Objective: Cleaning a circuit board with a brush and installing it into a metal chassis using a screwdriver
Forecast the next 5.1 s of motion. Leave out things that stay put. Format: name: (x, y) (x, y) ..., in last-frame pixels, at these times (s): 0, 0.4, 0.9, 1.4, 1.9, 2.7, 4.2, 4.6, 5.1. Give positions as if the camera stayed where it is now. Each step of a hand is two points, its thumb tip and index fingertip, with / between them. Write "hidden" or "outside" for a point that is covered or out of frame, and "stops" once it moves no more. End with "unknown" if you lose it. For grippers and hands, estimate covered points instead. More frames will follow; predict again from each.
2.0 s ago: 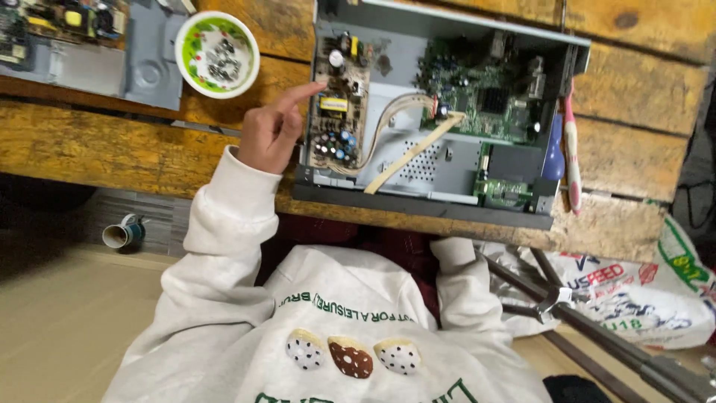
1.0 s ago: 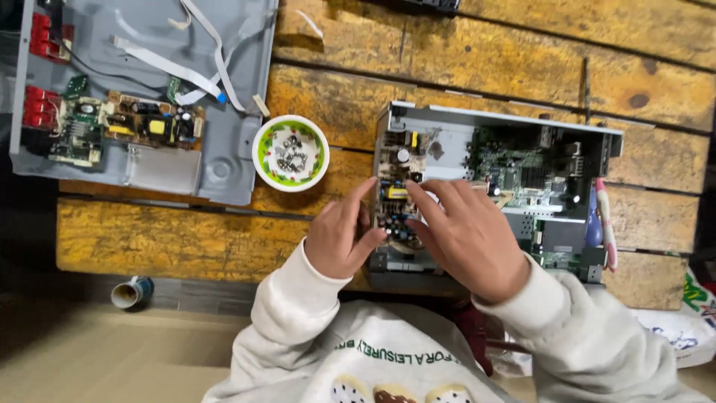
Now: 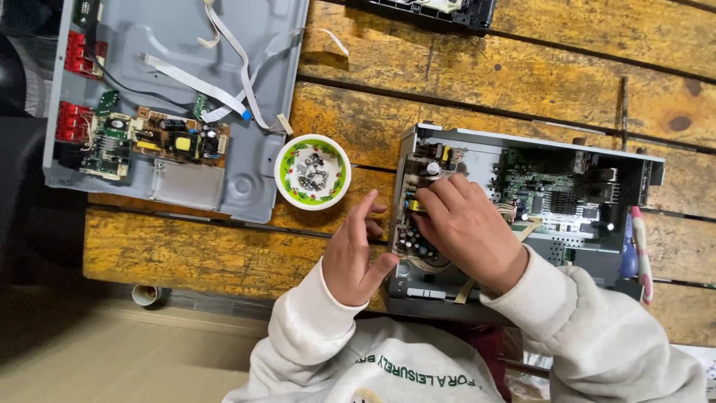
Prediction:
left hand: (399, 261)/(374, 189) (392, 262)/(365, 190) (395, 260)/(366, 191) (398, 257)/(371, 193) (399, 259)/(374, 194) (405, 259)/(395, 197) (403, 255)/(398, 203) stops

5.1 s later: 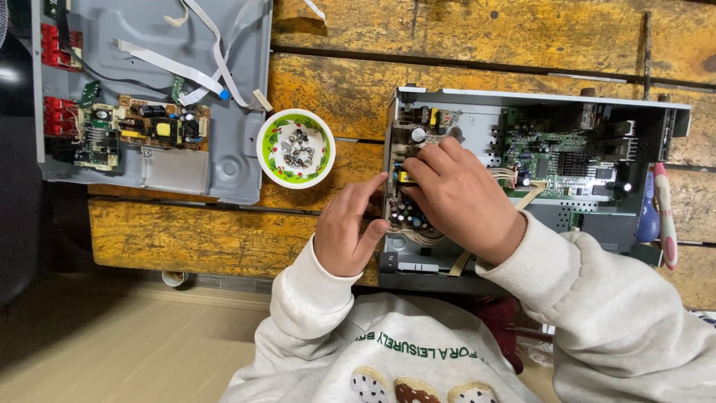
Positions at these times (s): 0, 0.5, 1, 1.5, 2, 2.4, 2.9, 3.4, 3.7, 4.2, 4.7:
left hand: (387, 227)/(383, 172) (388, 226)/(384, 172) (390, 221)/(385, 169) (389, 219)/(385, 170) (389, 220)/(384, 169) (385, 219)/(382, 168) (380, 215)/(377, 173) (381, 209)/(375, 179) (389, 217)/(377, 184) (414, 198)/(410, 144) (419, 187)/(411, 173)
right hand: (413, 187)/(408, 169) (412, 187)/(408, 169) (410, 191)/(408, 170) (410, 190)/(409, 170) (411, 192)/(410, 169) (419, 186)/(422, 142) (551, 287)/(546, 248) (599, 272)/(600, 274) (583, 277)/(583, 274) (560, 267)/(561, 271) (555, 265)/(558, 266)

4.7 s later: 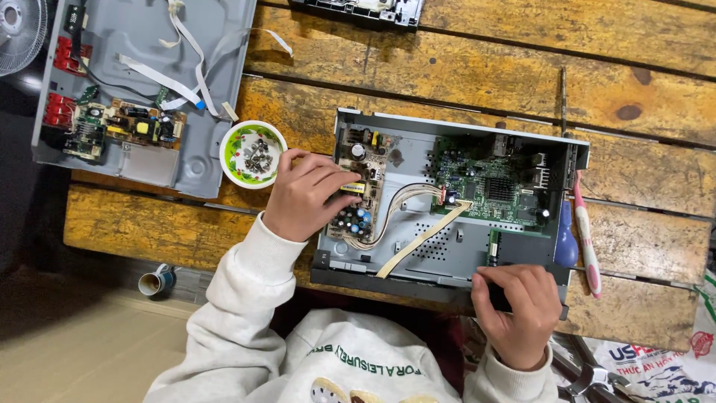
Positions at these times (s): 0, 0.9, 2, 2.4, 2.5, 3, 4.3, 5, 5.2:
left hand: (363, 193)/(356, 179) (366, 192)/(356, 177) (363, 194)/(356, 178) (363, 196)/(358, 180) (362, 195)/(357, 178) (363, 194)/(356, 180) (361, 200)/(354, 174) (285, 193)/(237, 140) (289, 188)/(238, 134)
right hand: (476, 271)/(480, 273) (478, 269)/(480, 272) (476, 268)/(480, 271) (476, 268)/(479, 272) (476, 268)/(479, 272) (476, 268)/(480, 272) (473, 269)/(477, 272) (609, 283)/(617, 281) (573, 269)/(589, 263)

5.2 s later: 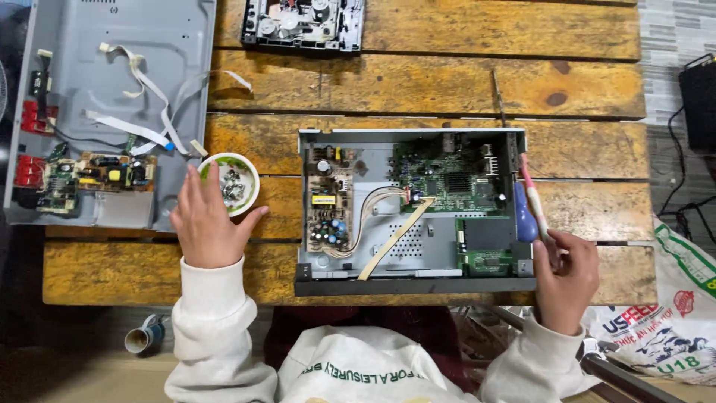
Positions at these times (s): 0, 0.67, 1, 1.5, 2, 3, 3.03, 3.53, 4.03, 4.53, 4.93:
green and white bowl of screws: (230, 184) (259, 173) (261, 171) (261, 169) (259, 171) (258, 174) (258, 175) (258, 178) (269, 180) (275, 173) (273, 176)
blue-handled screwdriver: (519, 190) (519, 190) (519, 190) (519, 190) (519, 190) (527, 233) (527, 232) (627, 268) (700, 203) (202, 116) (333, 146)
pink and white toothbrush: (536, 208) (533, 180) (535, 181) (537, 202) (537, 202) (537, 202) (537, 202) (537, 202) (537, 202) hidden hidden
left hand: (265, 208)/(209, 164) (283, 194)/(232, 140) (280, 193)/(238, 140) (283, 182)/(240, 147) (282, 184)/(238, 148) (282, 187)/(239, 152) (282, 187)/(239, 152) (282, 192)/(231, 153) (297, 206)/(237, 150) (309, 202)/(255, 145) (271, 166)/(268, 166)
right hand: (539, 242)/(552, 234) (516, 211)/(535, 197) (524, 214)/(547, 191) (563, 173)/(565, 162) (544, 216)/(557, 206) (530, 269)/(534, 247) (529, 269)/(533, 248) (645, 312)/(679, 319) outside (242, 112)/(279, 70) (495, 151)/(530, 182)

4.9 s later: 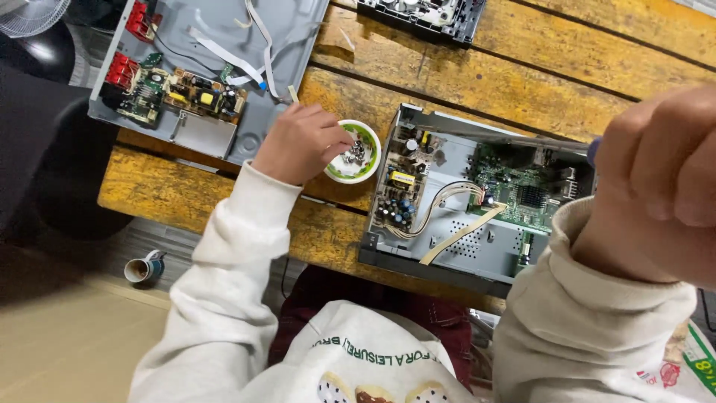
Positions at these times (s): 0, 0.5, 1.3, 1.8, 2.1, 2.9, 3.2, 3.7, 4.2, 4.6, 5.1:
blue-handled screwdriver: (554, 143) (561, 133) (574, 124) (575, 118) (567, 117) (569, 117) (569, 115) (534, 118) (521, 115) (552, 108) (567, 108)
left hand: (352, 143)/(350, 142) (336, 168)/(346, 154) (390, 149)/(386, 140) (351, 145)/(354, 140) (340, 156)/(351, 152) (344, 166)/(346, 159) (363, 142)/(361, 136) (404, 137)/(404, 130) (398, 128)/(400, 125) (404, 137)/(405, 131) (404, 137)/(400, 123)
right hand: (714, 190)/(708, 226) outside/(709, 177) outside outside/(704, 135) (713, 84)/(699, 124) (698, 81)/(685, 117) (698, 75)/(682, 112) (661, 71)/(649, 105) (656, 61)/(613, 98) outside/(659, 107) outside/(696, 106)

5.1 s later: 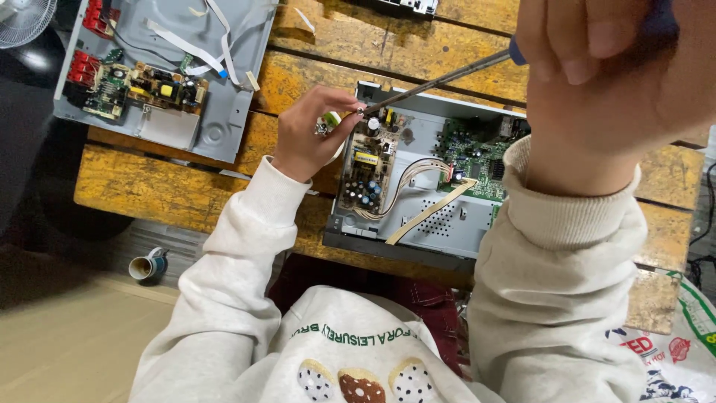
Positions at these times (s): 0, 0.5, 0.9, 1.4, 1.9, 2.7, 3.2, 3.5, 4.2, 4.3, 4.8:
blue-handled screwdriver: (479, 65) (473, 72) (479, 66) (456, 84) (386, 94) (400, 82) (398, 84) (401, 83) (394, 86) (395, 86) (420, 86)
small metal screw: (362, 112) (361, 116) (363, 115) (377, 118) hidden hidden hidden hidden hidden hidden hidden
left hand: (361, 116)/(353, 102) (361, 119)/(353, 106) (362, 120)/(353, 104) (370, 125)/(373, 106) (376, 129)/(368, 90) (311, 131)/(312, 127) (307, 138)/(320, 124) (307, 126)/(317, 126) (321, 115)/(313, 121) (325, 126)/(322, 117) (301, 110)/(301, 99)
right hand: outside/(604, 49) outside/(600, 48) outside/(603, 32) (511, 11)/(545, 3) (404, 29)/(442, 26) (461, 2)/outside (460, 3)/(491, 1) (466, 15)/(493, 7) (449, 9)/(482, 10) (452, 10)/(487, 7) outside/(563, 32)

